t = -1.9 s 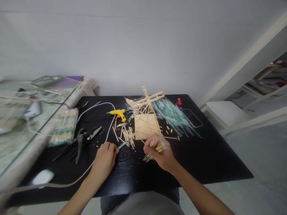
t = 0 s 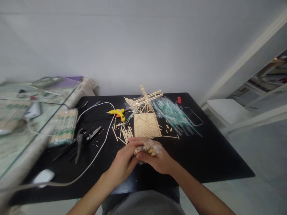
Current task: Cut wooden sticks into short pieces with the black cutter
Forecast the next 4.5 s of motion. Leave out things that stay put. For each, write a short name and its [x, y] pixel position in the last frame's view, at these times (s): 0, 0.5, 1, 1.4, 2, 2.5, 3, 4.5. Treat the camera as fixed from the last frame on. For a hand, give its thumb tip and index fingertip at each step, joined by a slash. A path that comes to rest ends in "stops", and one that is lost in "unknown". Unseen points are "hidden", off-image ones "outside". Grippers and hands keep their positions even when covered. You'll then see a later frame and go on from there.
bundle of plastic-wrapped wooden chopsticks: [147, 150] [148, 150] [147, 151] [143, 147] [140, 148] [139, 148] [136, 150] [131, 158]
left hand: [139, 155]/[145, 148] [138, 154]/[144, 150] [144, 157]/[147, 151] [141, 153]/[143, 155] [143, 153]/[144, 154] [145, 153]/[145, 149] [145, 154]/[144, 155] [140, 157]/[138, 164]
right hand: [137, 155]/[131, 146] [139, 153]/[131, 143] [136, 154]/[128, 145] [138, 153]/[130, 142] [137, 151]/[129, 145] [138, 148]/[129, 142] [137, 150]/[128, 145] [132, 157]/[121, 155]

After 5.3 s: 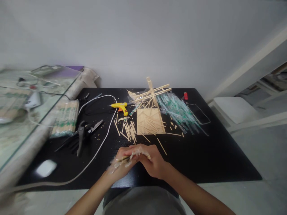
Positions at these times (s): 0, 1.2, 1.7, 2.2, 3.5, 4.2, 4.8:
left hand: [140, 154]/[138, 163] [139, 154]/[141, 159] [136, 156]/[137, 153] [142, 155]/[142, 157] [144, 155]/[146, 160] [145, 157]/[145, 158] [140, 155]/[140, 160]
right hand: [135, 156]/[126, 155] [135, 155]/[127, 154] [135, 157]/[125, 156] [132, 158]/[125, 150] [135, 155]/[128, 153] [136, 158]/[134, 149] [131, 163]/[132, 159]

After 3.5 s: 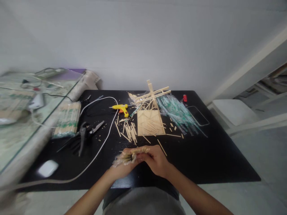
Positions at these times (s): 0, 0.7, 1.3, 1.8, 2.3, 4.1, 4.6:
bundle of plastic-wrapped wooden chopsticks: [130, 156] [131, 156] [136, 156] [137, 157] [132, 155] [136, 158] [133, 162]
left hand: [144, 155]/[146, 160] [145, 157]/[145, 158] [140, 156]/[140, 161] [142, 158]/[141, 165] [141, 157]/[142, 159] unknown
right hand: [136, 155]/[129, 153] [137, 157]/[135, 149] [132, 162]/[132, 158] [130, 171]/[130, 159] [128, 164]/[131, 158] [130, 167]/[132, 143] [129, 173]/[132, 164]

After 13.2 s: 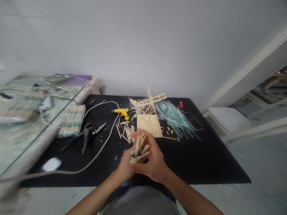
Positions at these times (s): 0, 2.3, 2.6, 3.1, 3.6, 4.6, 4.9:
bundle of plastic-wrapped wooden chopsticks: [139, 152] [134, 149] [132, 149] [133, 150] [137, 150] stops
right hand: [127, 172]/[139, 131] [134, 160]/[130, 136] [142, 135]/[137, 132] [144, 135]/[138, 134] [150, 134]/[145, 134] [141, 141]/[141, 139] [139, 144]/[140, 141]

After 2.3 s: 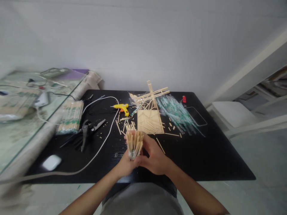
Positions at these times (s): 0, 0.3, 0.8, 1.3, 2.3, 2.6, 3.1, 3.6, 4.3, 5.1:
bundle of plastic-wrapped wooden chopsticks: [134, 147] [132, 147] [134, 147] [137, 149] [137, 148] [136, 147] [133, 149] [136, 145] [140, 144] [143, 146]
left hand: [146, 158]/[141, 157] [144, 162]/[138, 164] [142, 170]/[137, 167] [149, 163]/[141, 163] [149, 161]/[139, 161] [148, 163]/[139, 161] [136, 178]/[134, 171] [144, 169]/[138, 164] [149, 152]/[149, 145] [145, 152]/[146, 147]
right hand: [134, 162]/[129, 135] [142, 134]/[137, 130] [145, 134]/[137, 133] [150, 132]/[146, 133] [141, 139]/[141, 137] [139, 142]/[140, 139] [136, 142]/[138, 141] [144, 142]/[141, 132] [143, 140]/[142, 127] [145, 137]/[147, 137]

